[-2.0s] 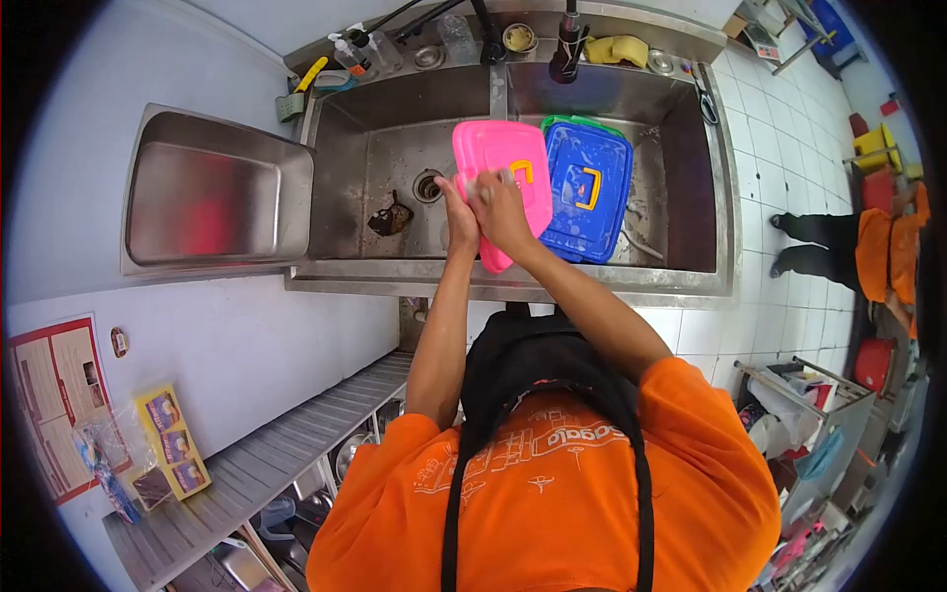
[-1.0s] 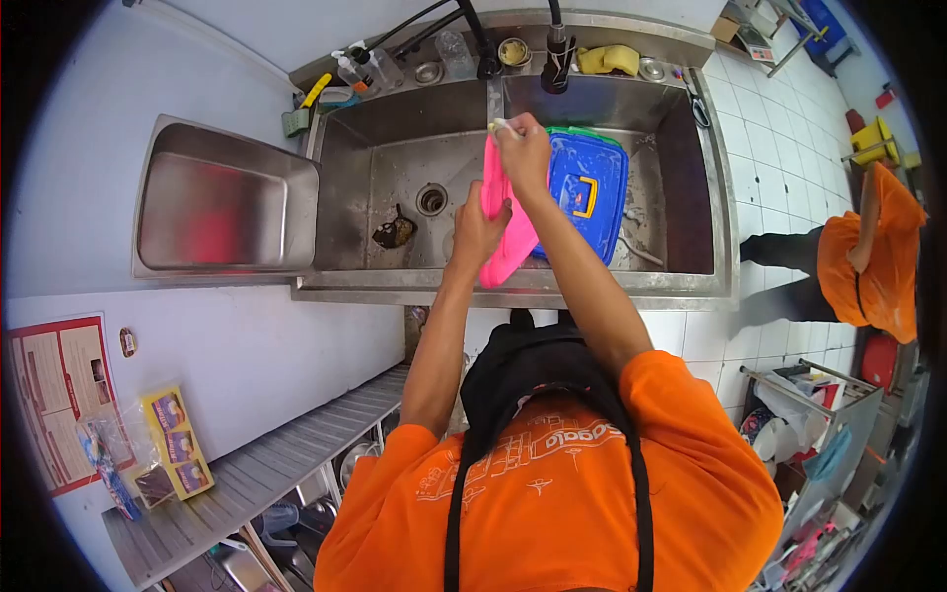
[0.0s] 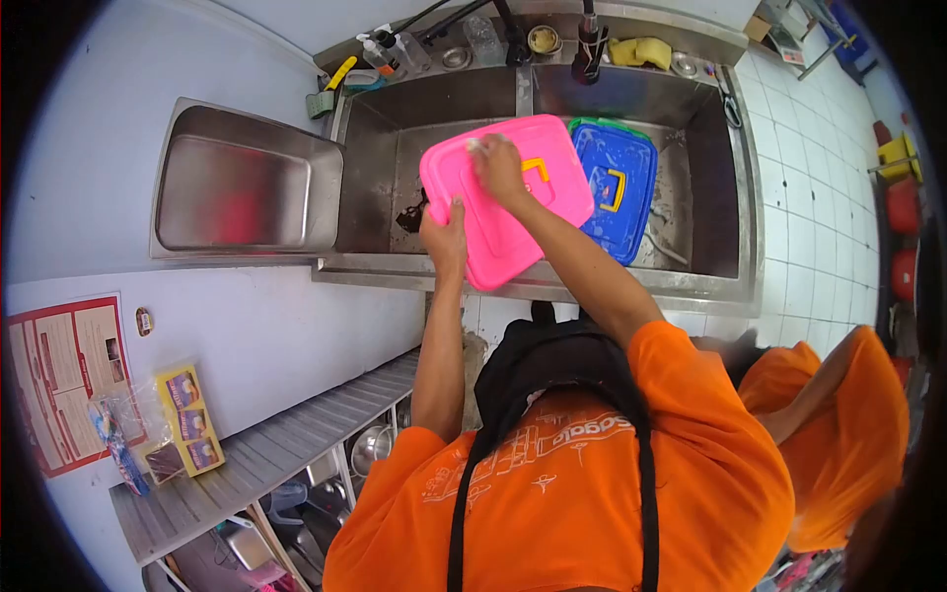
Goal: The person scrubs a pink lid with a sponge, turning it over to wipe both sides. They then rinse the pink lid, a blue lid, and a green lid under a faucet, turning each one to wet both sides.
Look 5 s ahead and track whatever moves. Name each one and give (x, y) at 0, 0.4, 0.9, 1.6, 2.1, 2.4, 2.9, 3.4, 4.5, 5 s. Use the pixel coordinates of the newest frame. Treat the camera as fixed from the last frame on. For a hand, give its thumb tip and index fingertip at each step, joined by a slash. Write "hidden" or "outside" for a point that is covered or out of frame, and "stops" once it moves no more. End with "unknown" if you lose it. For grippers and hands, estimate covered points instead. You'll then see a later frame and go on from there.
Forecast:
pink lid with yellow handle: (506, 197) (510, 192) (517, 179) (524, 173) (528, 166) (525, 170) (521, 164) (524, 171) (539, 174) (559, 165)
soapy yellow sponge: (475, 145) (506, 141) (491, 141) (558, 137) (527, 116) (505, 104) (503, 101) (520, 110) (600, 119) (591, 122)
left hand: (457, 191)/(453, 203) (467, 194)/(457, 199) (473, 186)/(462, 188) (484, 176)/(472, 173) (490, 164)/(480, 159) (489, 162)/(480, 157) (490, 158)/(480, 150) (476, 177)/(462, 172) (491, 158)/(463, 154) (514, 156)/(488, 151)
right hand: (470, 140)/(477, 145) (493, 140)/(499, 140) (499, 141)/(503, 143) (550, 136)/(550, 143) (519, 117)/(521, 117) (503, 108)/(506, 103) (498, 103)/(496, 100) (512, 108)/(514, 115) (581, 123)/(583, 123) (577, 130)/(582, 124)

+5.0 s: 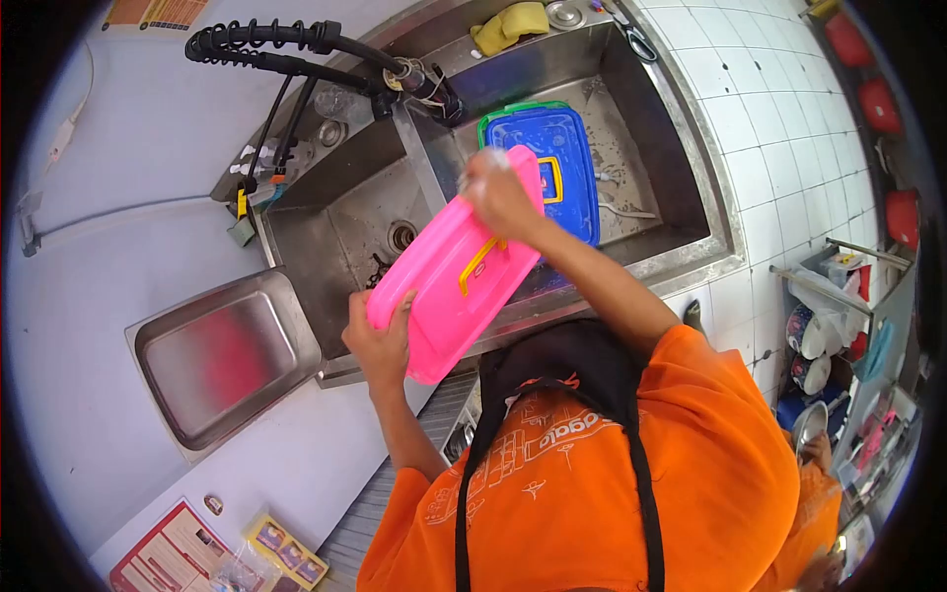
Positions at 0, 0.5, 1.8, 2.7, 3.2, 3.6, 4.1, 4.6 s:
pink lid with yellow handle: (459, 266) (474, 262) (472, 254) (472, 258) (485, 262) (506, 247) (497, 257) (475, 249)
soapy yellow sponge: (479, 170) (485, 175) (511, 140) (473, 186) (530, 157) (561, 172) (472, 180) (469, 169)
left hand: (409, 287)/(384, 294) (424, 270)/(400, 274) (406, 266)/(384, 275) (419, 272)/(394, 278) (435, 263)/(411, 261) (471, 284)/(453, 265) (487, 253)/(473, 241) (427, 210)/(460, 218)
right hand: (468, 188)/(471, 178) (484, 189)/(486, 179) (521, 125)/(524, 125) (469, 187)/(472, 177) (523, 157)/(521, 153) (557, 165)/(553, 167) (465, 175)/(471, 159) (470, 193)/(476, 173)

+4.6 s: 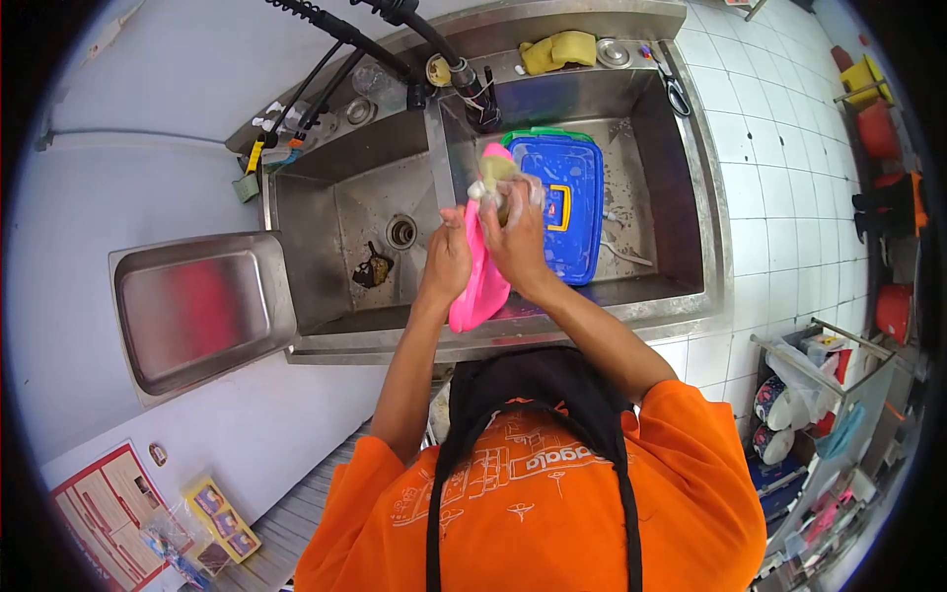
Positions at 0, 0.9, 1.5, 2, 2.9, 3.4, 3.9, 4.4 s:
pink lid with yellow handle: (482, 255) (473, 194) (490, 193) (472, 198) (448, 209) (456, 206) (468, 207) (460, 210)
soapy yellow sponge: (494, 176) (466, 241) (536, 222) (480, 253) (467, 243) (454, 269) (466, 260) (498, 204)
left hand: (446, 205)/(472, 222) (426, 177)/(431, 167) (406, 188)/(417, 178) (379, 235)/(400, 219) (400, 274)/(413, 292) (405, 277)/(417, 294) (404, 270)/(412, 285) (409, 285)/(413, 287)
right hand: (489, 199)/(500, 181) (469, 265)/(466, 237) (526, 246)/(539, 224) (485, 276)/(483, 258) (477, 257)/(478, 250) (462, 281)/(458, 274) (473, 274)/(469, 265) (499, 207)/(496, 198)

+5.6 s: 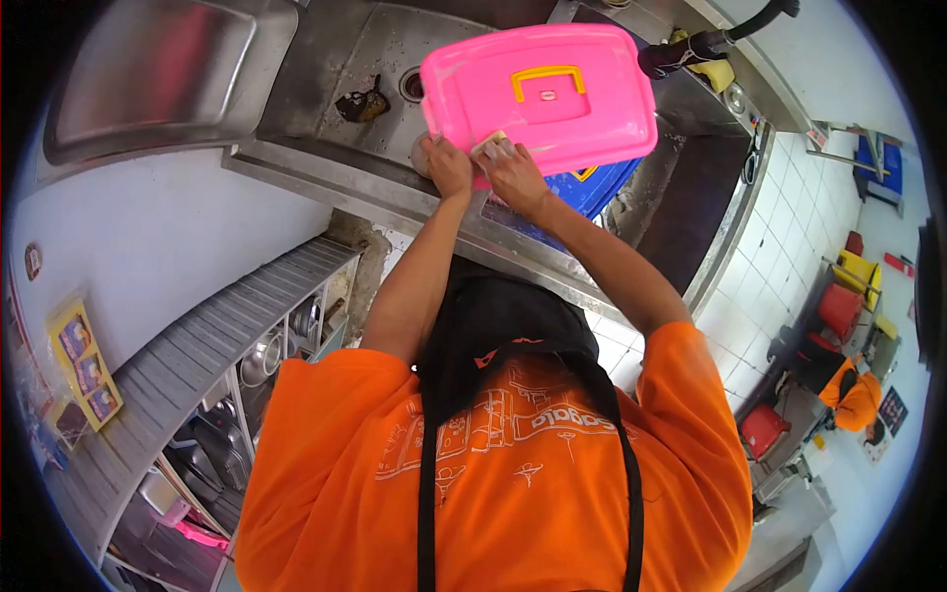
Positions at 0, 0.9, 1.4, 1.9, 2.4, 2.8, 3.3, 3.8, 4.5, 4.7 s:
pink lid with yellow handle: (542, 101) (569, 124) (558, 116) (560, 123) (552, 119) (564, 152) (573, 172) (578, 164) stops
soapy yellow sponge: (490, 147) (477, 108) (554, 172) (520, 174) (499, 151) (498, 135) (506, 210) (495, 86) (489, 79) (486, 81)
left hand: (441, 134)/(438, 134) (458, 135)/(461, 134) (456, 130)/(458, 132) (489, 121)/(484, 125) (476, 117)/(471, 125) (474, 122)/(470, 134) (474, 126)/(477, 124) (470, 134)/(473, 133) (497, 147)/(472, 118) (537, 163)/(522, 121)
right hand: (489, 167)/(480, 153) (479, 114)/(482, 103) (569, 180)/(556, 167) (522, 177)/(519, 171) (505, 160)/(504, 144) (508, 145)/(507, 136) (520, 217)/(514, 199) (501, 92)/(505, 77) stops

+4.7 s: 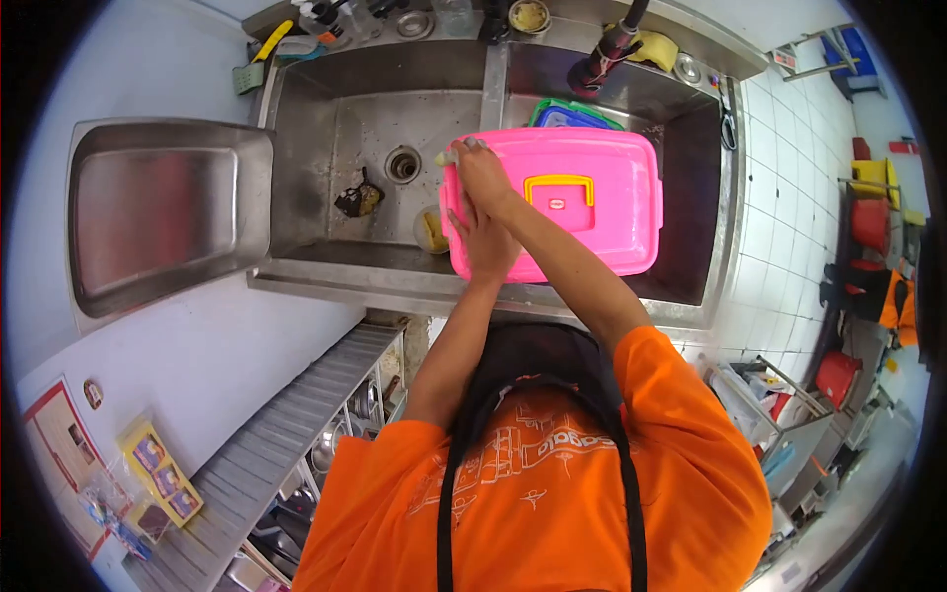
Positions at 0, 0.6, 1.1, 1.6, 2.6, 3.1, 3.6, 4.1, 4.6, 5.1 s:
pink lid with yellow handle: (552, 204) (546, 202) (521, 207) (517, 200) (517, 193) (520, 193) (525, 187) (528, 189) stops
soapy yellow sponge: (447, 157) (504, 150) (542, 142) (493, 185) (536, 200) (541, 201) (502, 186) (517, 193) (576, 166) (555, 171)
left hand: (518, 217)/(491, 183) (530, 206)/(503, 168) (471, 217)/(447, 194) (468, 212)/(446, 189) (470, 206)/(445, 186) (467, 210)/(445, 189) (475, 209)/(452, 188) (497, 178)/(485, 154) (506, 211)/(501, 191) (512, 221)/(510, 206)
right hand: (463, 159)/(459, 145) (506, 161)/(496, 151) (548, 146)/(552, 136) (503, 188)/(498, 177) (534, 201)/(542, 194) (548, 200)/(551, 188) (495, 193)/(500, 184) (505, 213)/(508, 201) (575, 178)/(575, 173) (525, 186)/(538, 176)

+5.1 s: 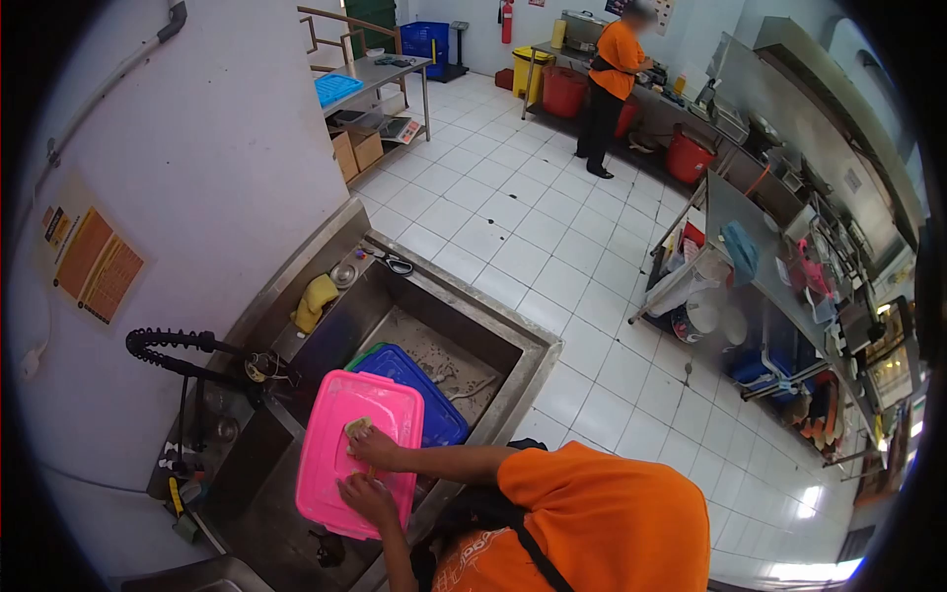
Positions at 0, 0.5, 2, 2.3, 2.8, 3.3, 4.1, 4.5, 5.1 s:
pink lid with yellow handle: (360, 453) (370, 463) (376, 486) (372, 488) stops
soapy yellow sponge: (357, 429) (362, 448) (363, 498) (349, 494) (355, 474) (344, 496) (365, 493) (362, 504) (364, 506)
left hand: (371, 478)/(360, 473) (362, 495)/(341, 493) (365, 512)/(345, 503) (363, 510)/(344, 503) (359, 510)/(339, 505) stops
right hand: (355, 455)/(355, 441) (361, 467)/(358, 453) (370, 501)/(366, 496) (350, 495)/(343, 486) (354, 472)/(362, 465) (346, 498)/(345, 490) (373, 491)/(372, 485) (369, 497)/(368, 493) (372, 505)/(363, 494)

